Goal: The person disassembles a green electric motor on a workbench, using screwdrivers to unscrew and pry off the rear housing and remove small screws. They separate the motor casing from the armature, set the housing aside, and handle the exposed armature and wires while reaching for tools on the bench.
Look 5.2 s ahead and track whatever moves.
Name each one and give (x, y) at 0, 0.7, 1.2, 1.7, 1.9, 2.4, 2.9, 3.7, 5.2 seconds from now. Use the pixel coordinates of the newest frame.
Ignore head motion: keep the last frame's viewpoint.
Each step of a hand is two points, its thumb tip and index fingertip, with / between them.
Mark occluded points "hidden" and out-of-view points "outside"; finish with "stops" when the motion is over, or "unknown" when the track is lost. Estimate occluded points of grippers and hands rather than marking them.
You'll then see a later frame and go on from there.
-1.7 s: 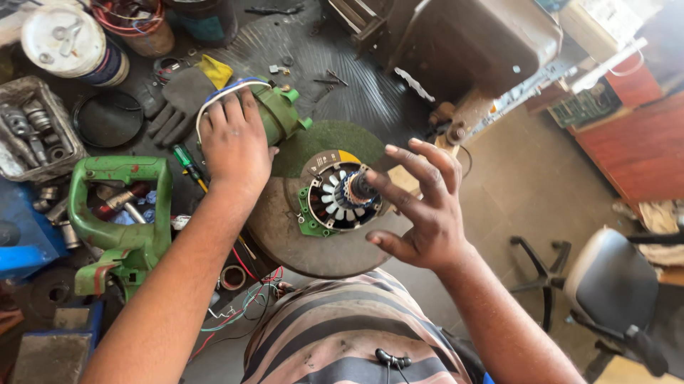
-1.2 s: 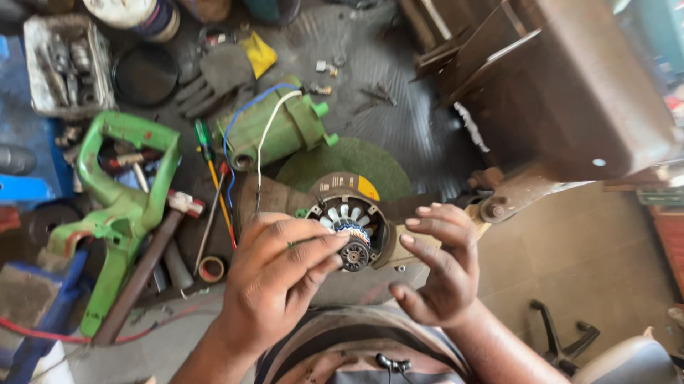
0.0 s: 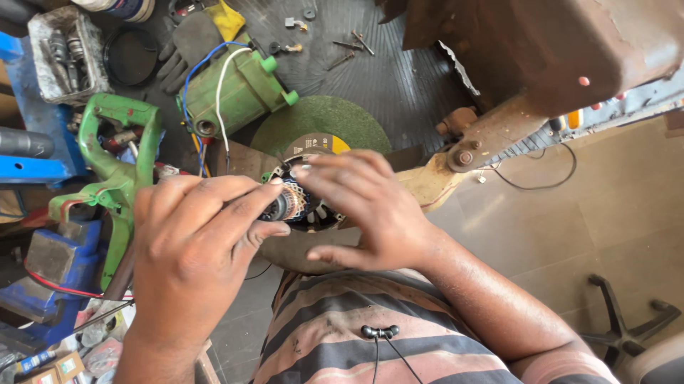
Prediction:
green motor housing with wires: (235, 92) (235, 92) (235, 92) (235, 92) (235, 92) (235, 92) (235, 92) (112, 99) (291, 297)
black plastic baffle ring: hidden hidden hidden hidden hidden hidden hidden (111, 82) (272, 293)
motor armature with fan: (291, 201) (288, 201) (291, 200) (295, 197) (296, 196) (295, 194) (295, 194) (304, 192) (284, 200)
left hand: (285, 232)/(275, 184) (248, 226)/(215, 174) (274, 227)/(251, 163) (324, 257)/(252, 186) (330, 280)/(244, 210) (298, 260)/(223, 196) (273, 124)/(216, 17) (188, 147)/(20, 96) (241, 355)/(226, 285)
right hand: (319, 251)/(310, 176) (310, 227)/(301, 149) (338, 213)/(313, 144) (363, 192)/(345, 132) (366, 192)/(346, 131) (366, 194)/(347, 131) (365, 194)/(347, 133) (279, 196)/(341, 137) (316, 348)/(324, 233)

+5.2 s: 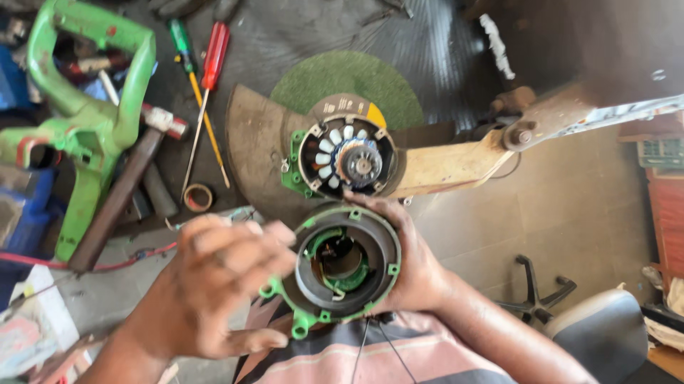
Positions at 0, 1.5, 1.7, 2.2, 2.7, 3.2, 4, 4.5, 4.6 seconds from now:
green motor housing with wires: (342, 267) (343, 255) (341, 256) (315, 294) (338, 279) (350, 257) (347, 262) (346, 261) (352, 264)
black plastic baffle ring: (344, 261) (242, 66) (234, 72) stops
left hand: (291, 329)/(291, 252) (236, 146)/(233, 115) (276, 284)/(255, 200) (224, 342)/(238, 219) (270, 332)/(262, 229) (332, 302)/(306, 251) (288, 329)/(280, 263) (343, 293)/(287, 206) (340, 289)/(289, 216)
right hand: (351, 320)/(374, 201) (359, 301)/(381, 187) (356, 290)/(374, 193) (347, 326)/(342, 212) (365, 313)/(357, 202) (374, 279)/(378, 189) (395, 275)/(405, 245) (328, 329)/(396, 244) (323, 316)/(379, 247)

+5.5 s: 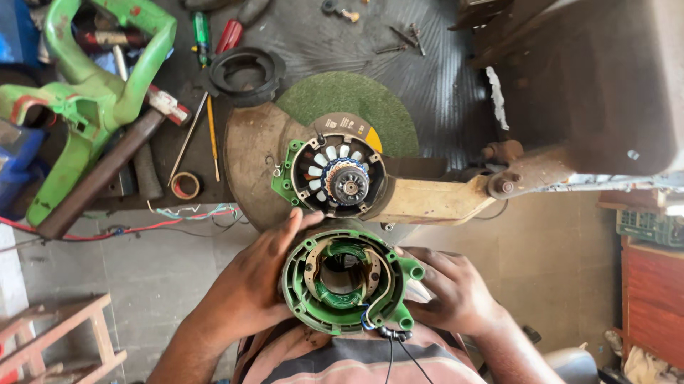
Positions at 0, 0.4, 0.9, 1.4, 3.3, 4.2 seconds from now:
green motor housing with wires: (344, 281) (349, 279) (353, 269) stops
small red matchbox: hidden hidden hidden hidden outside (592, 264)
left hand: (318, 305)/(295, 206) (324, 341)/(296, 230) (192, 150)/(189, 147) (220, 133)/(212, 133) (369, 224)/(359, 200) (529, 292)/(521, 245)
right hand: (403, 299)/(403, 258) (446, 256)/(449, 248) (466, 265)/(489, 257) (459, 290)/(489, 289) outside (594, 280)/(625, 259)

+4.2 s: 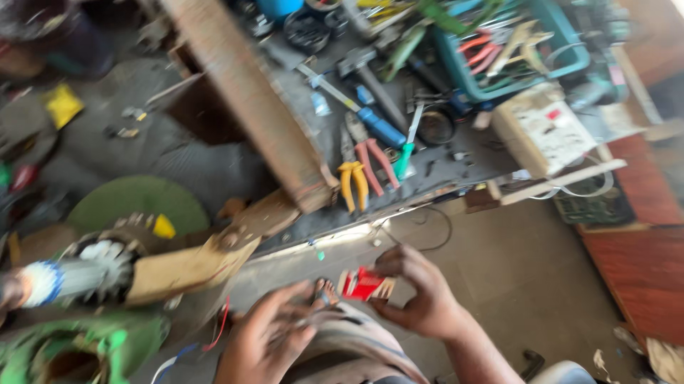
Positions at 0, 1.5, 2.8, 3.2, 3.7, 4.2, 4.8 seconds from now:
small red matchbox: (366, 285) (352, 294) hidden hidden hidden hidden hidden
left hand: (307, 333)/(302, 286) (259, 349)/(255, 339) outside outside outside outside (34, 273)/(28, 278)
right hand: (381, 299)/(382, 272) (366, 295)/(360, 278) outside outside outside (64, 363)/(86, 344) (131, 336)/(146, 322)

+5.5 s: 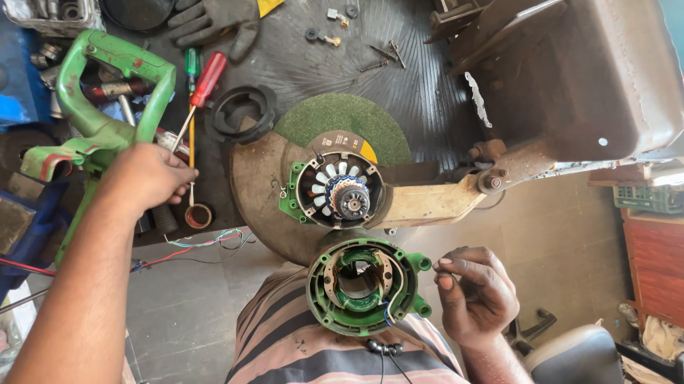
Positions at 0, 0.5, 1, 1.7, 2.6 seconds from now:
green motor housing with wires: (361, 285) (361, 285) (361, 285) (361, 285) (390, 306)
red-handled screwdriver: (191, 114) (193, 117) (194, 131) (192, 124) (440, 261)
left hand: (193, 173)/(186, 178) (201, 169)/(196, 164) (197, 155)/(188, 155) (208, 162)/(198, 163) (391, 335)/(384, 311)
right hand: (445, 271)/(447, 260) (433, 265)/(438, 255) (448, 269)/(455, 258) (460, 257)/(466, 245) unknown

